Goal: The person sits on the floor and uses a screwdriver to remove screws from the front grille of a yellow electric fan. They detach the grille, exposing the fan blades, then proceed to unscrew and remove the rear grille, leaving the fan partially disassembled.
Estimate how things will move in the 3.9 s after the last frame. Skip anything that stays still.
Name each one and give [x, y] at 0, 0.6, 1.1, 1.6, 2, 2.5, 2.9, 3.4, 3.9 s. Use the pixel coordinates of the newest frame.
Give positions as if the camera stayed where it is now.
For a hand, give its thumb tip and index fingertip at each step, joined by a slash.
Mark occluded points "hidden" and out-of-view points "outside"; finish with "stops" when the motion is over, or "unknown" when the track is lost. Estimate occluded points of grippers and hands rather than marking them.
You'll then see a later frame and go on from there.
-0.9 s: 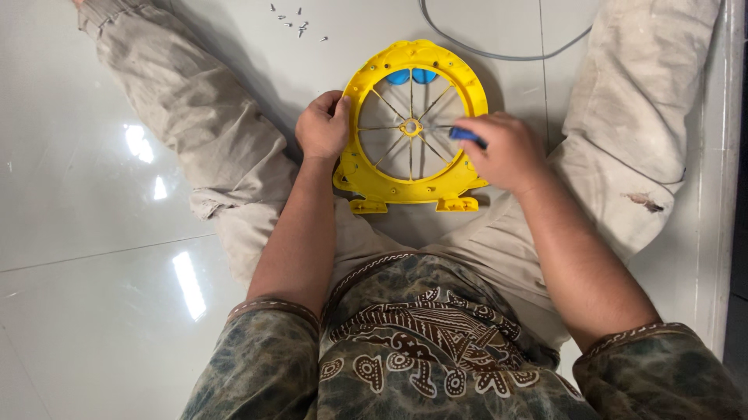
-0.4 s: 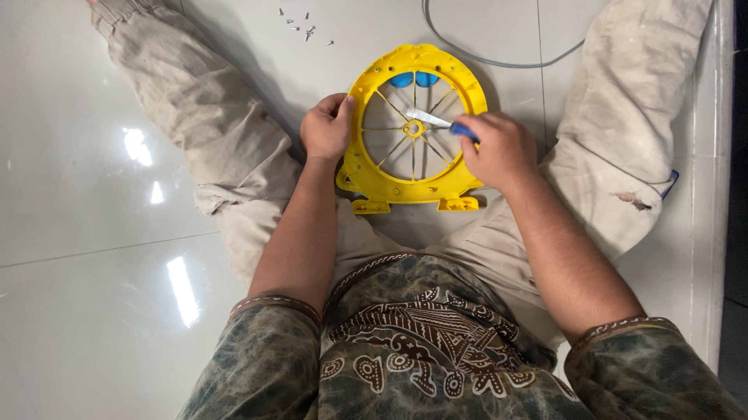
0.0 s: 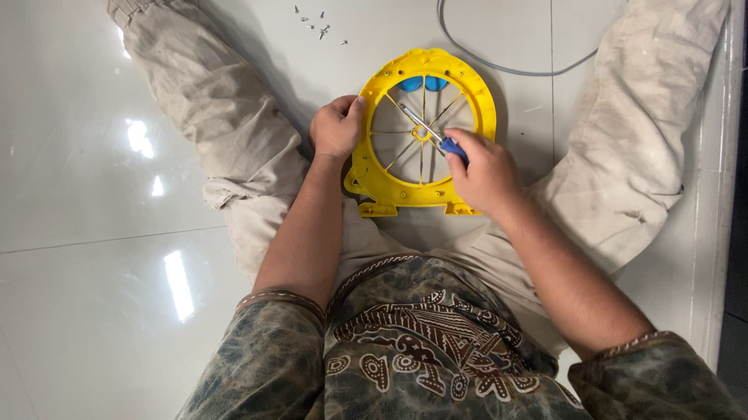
yellow fan grille: [422, 133] [423, 123] [426, 123] [429, 118] [422, 128] [422, 130] [428, 105] stops
blue-handled screwdriver: [439, 139] [428, 154] [421, 155] [394, 157] [399, 165] [450, 98] [408, 133] [398, 133] [439, 148]
right hand: [450, 154]/[447, 133] [427, 173]/[423, 151] [420, 174]/[415, 151] [410, 183]/[406, 157] [413, 186]/[409, 163] [464, 114]/[452, 90] [406, 146]/[407, 111] [401, 153]/[402, 117] [443, 171]/[439, 137]

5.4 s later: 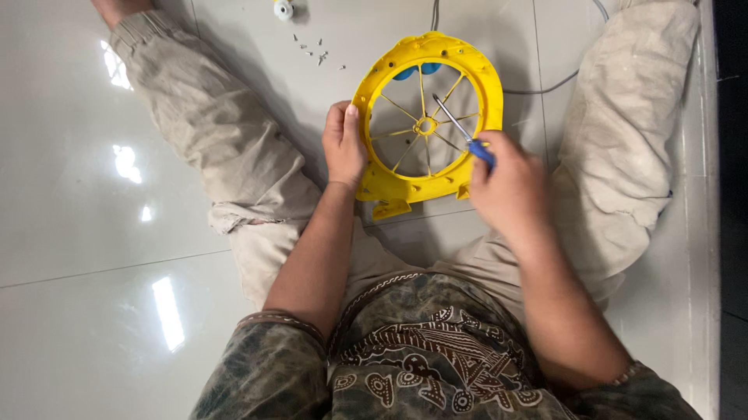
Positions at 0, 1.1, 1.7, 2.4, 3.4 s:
yellow fan grille: [427, 125] [426, 133] [422, 131] [429, 133] [395, 109]
blue-handled screwdriver: [467, 138] [472, 148] [429, 177] [441, 176] [588, 108]
left hand: [349, 111]/[359, 113] [352, 109]/[363, 112] [350, 105]/[360, 113] [356, 107]/[364, 116] [309, 106]/[327, 109]
right hand: [474, 161]/[476, 136] [479, 160]/[476, 138] [447, 191]/[436, 173] [446, 191]/[435, 166] [574, 134]/[588, 107]

